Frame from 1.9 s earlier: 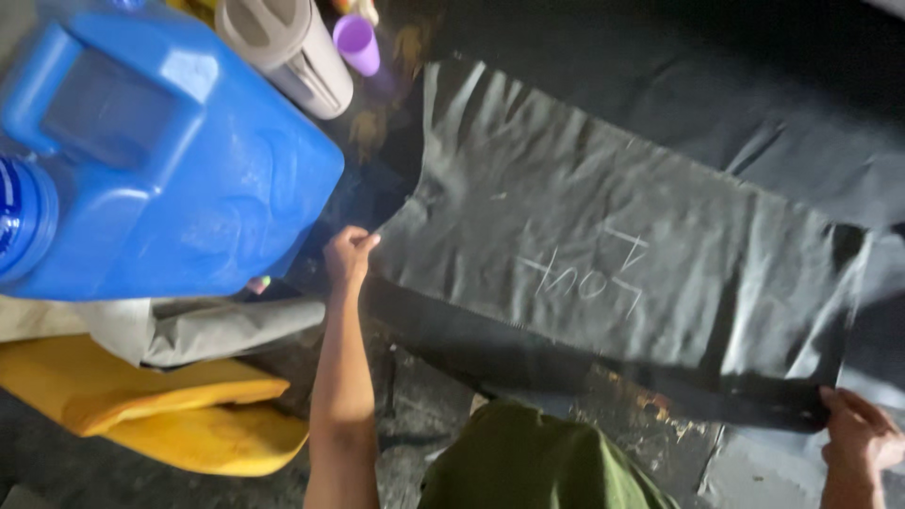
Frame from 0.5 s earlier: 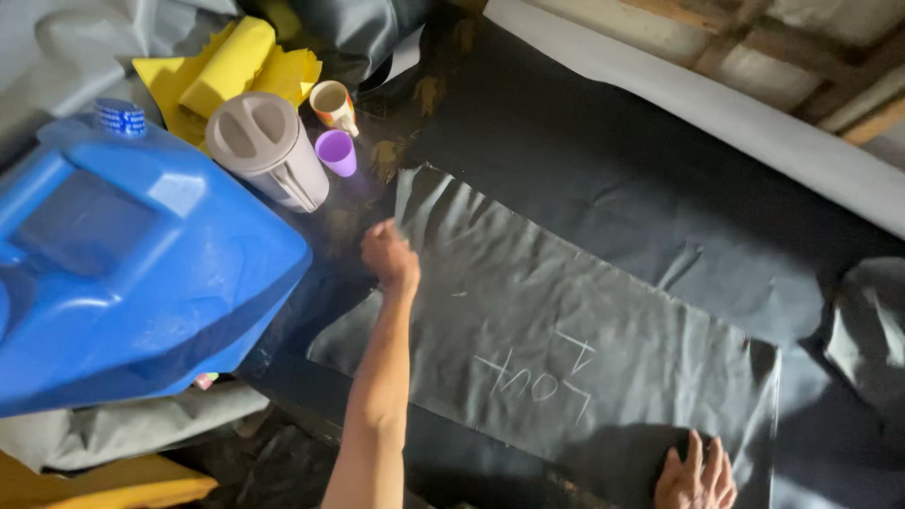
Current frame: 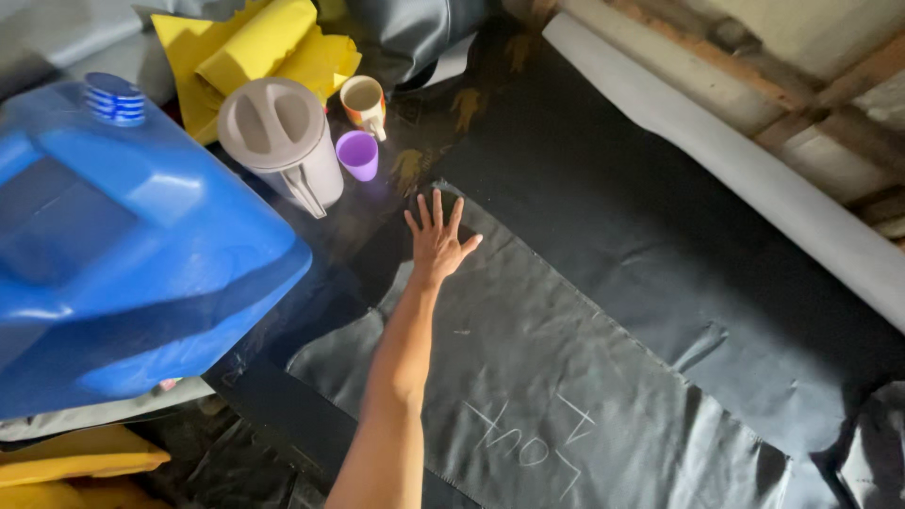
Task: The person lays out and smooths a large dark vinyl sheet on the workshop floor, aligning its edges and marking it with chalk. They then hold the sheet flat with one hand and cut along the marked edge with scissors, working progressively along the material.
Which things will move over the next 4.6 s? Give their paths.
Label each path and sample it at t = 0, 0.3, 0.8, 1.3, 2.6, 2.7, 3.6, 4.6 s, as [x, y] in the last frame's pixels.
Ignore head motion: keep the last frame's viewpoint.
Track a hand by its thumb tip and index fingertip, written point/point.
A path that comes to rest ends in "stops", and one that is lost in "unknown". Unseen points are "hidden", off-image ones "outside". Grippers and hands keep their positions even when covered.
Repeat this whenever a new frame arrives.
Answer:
large dark vinyl panel chalked 'Lout 1': [530, 389] [533, 391] [481, 357] [499, 352] [497, 342] [497, 343] [547, 385] [544, 388]
left hand: [487, 233]/[462, 188] [487, 232]/[461, 186] [467, 237]/[445, 193] [438, 321]/[432, 273] [426, 353]/[408, 315] [429, 355]/[415, 309] [417, 480]/[398, 449] [413, 473]/[395, 447]

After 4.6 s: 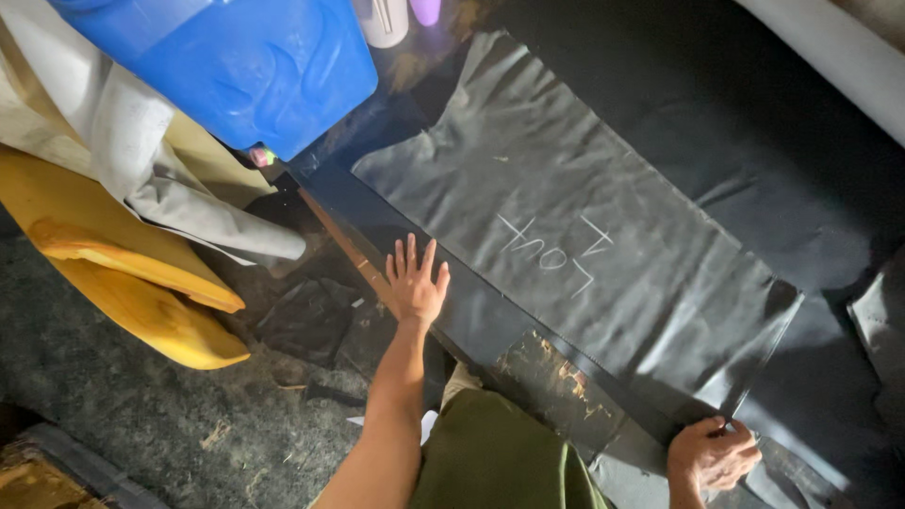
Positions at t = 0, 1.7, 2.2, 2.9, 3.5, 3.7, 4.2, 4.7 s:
large dark vinyl panel chalked 'Lout 1': [573, 226] [555, 209] stops
right hand: [720, 418]/[741, 426] outside outside outside outside outside outside outside

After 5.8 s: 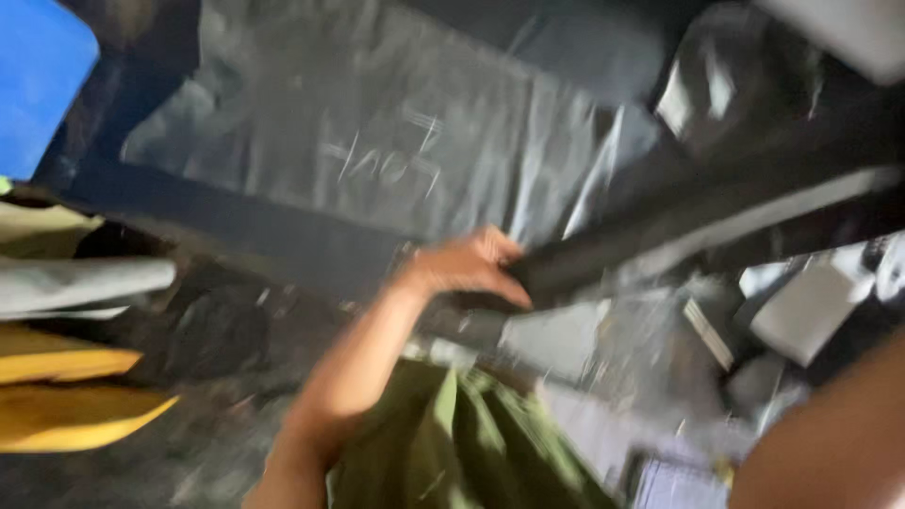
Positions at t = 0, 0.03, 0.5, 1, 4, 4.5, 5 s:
tapered dark vinyl strip chalked '3': hidden hidden hidden hidden outside [834, 262] [570, 185]
long plain dark vinyl strip: [707, 226] [678, 221] [469, 249] [587, 320] hidden hidden hidden
left hand: [520, 303]/[533, 281] [491, 296]/[509, 279] [287, 253]/[296, 238] [453, 279]/[456, 267] [802, 314]/[821, 310] [683, 323]/[678, 247] [384, 210]/[394, 207]
right hand: [779, 217]/[815, 225] [771, 222]/[808, 230] [639, 263]/[657, 288] [707, 362]/[712, 372] outside [820, 204]/[826, 168] [722, 194]/[727, 180]

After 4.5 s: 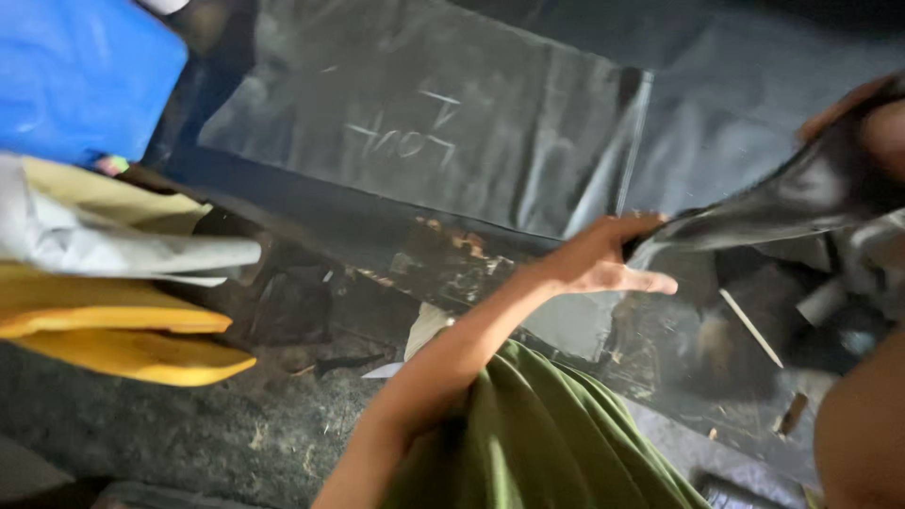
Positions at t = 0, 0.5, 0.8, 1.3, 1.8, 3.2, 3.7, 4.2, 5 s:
large dark vinyl panel chalked 'Lout 1': [431, 106] [431, 106] [431, 106] [431, 106] [431, 106] [444, 93] [443, 104] stops
tapered dark vinyl strip chalked '3': [778, 198] [531, 140] [361, 193] [334, 212] [328, 205] [328, 205] [328, 205] [319, 208] [290, 174]
left hand: [677, 293]/[686, 213] [395, 185]/[409, 183] [260, 172]/[267, 170] [246, 168]/[242, 165] [319, 102]/[302, 64] [351, 58]/[331, 8] [297, 98]/[278, 71] [255, 176]/[250, 172] [218, 154]/[208, 142]
right hand: [776, 135]/[786, 93] [713, 145]/[722, 129] [550, 217]/[552, 211] [508, 268]/[510, 271] [484, 164]/[515, 140] [484, 151]/[518, 129] [489, 206]/[502, 192] [475, 258]/[481, 246] [469, 232]/[474, 222]

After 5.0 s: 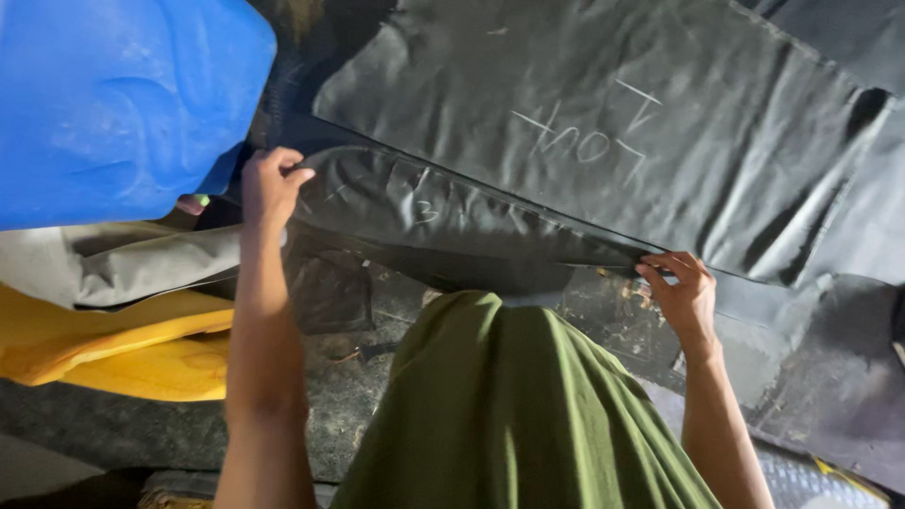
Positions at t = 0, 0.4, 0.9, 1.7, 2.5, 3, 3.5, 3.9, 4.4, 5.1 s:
large dark vinyl panel chalked 'Lout 1': [601, 106] [601, 106] [601, 106] [599, 78] stops
tapered dark vinyl strip chalked '3': [460, 219] [464, 213] [475, 215] [478, 213] [478, 213] [460, 218] [462, 216] [466, 213] stops
left hand: [313, 167]/[300, 153] [312, 160]/[301, 151] [346, 140]/[333, 115] [469, 105]/[447, 41] [446, 146]/[419, 106] [421, 185]/[381, 151] [430, 183]/[391, 148] [430, 186]/[392, 150] [433, 187]/[398, 146] [435, 189]/[402, 148]
right hand: [641, 268]/[647, 256] [645, 262]/[651, 252] [687, 250]/[704, 239] [692, 211]/[741, 185] [653, 240]/[672, 221] [639, 253]/[644, 250] [646, 254]/[652, 251] stops

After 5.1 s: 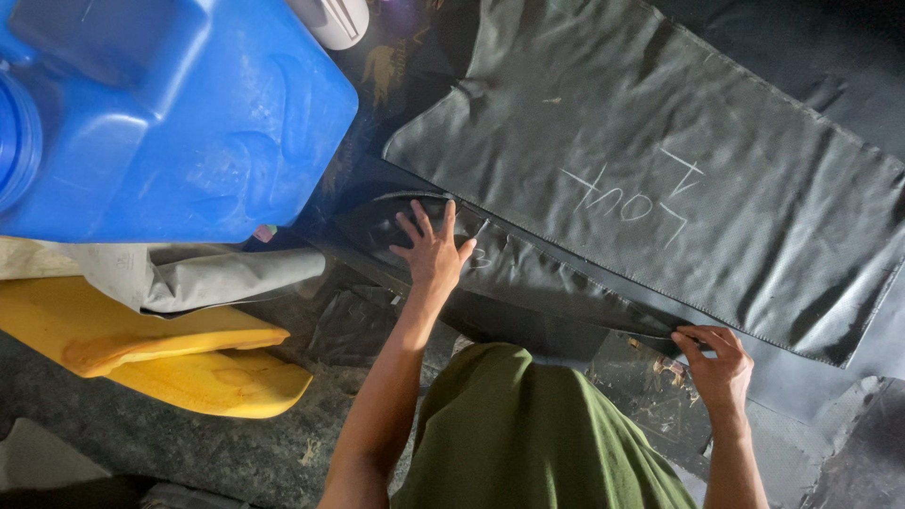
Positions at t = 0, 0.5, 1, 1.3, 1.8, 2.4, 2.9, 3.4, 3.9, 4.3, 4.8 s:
large dark vinyl panel chalked 'Lout 1': [643, 163] [643, 163] [645, 152] [624, 155] [623, 144] [653, 160] [653, 158] [617, 148] [656, 153] [655, 152] [649, 157]
left hand: [476, 243]/[451, 202] [475, 243]/[450, 201] [472, 234]/[446, 189] [486, 186]/[466, 133] [489, 169]/[468, 114] [505, 164]/[484, 103] [504, 164]/[483, 105] [494, 165]/[473, 108] [499, 165]/[478, 107] [466, 117]/[441, 74] [431, 91]/[427, 87]
right hand: [677, 337]/[684, 328] [679, 339]/[686, 327] [708, 326]/[721, 315] [734, 311]/[782, 297] [725, 305]/[775, 294] [727, 302]/[776, 288] [726, 302]/[779, 290] [727, 306]/[776, 294] [732, 304]/[776, 291] stops

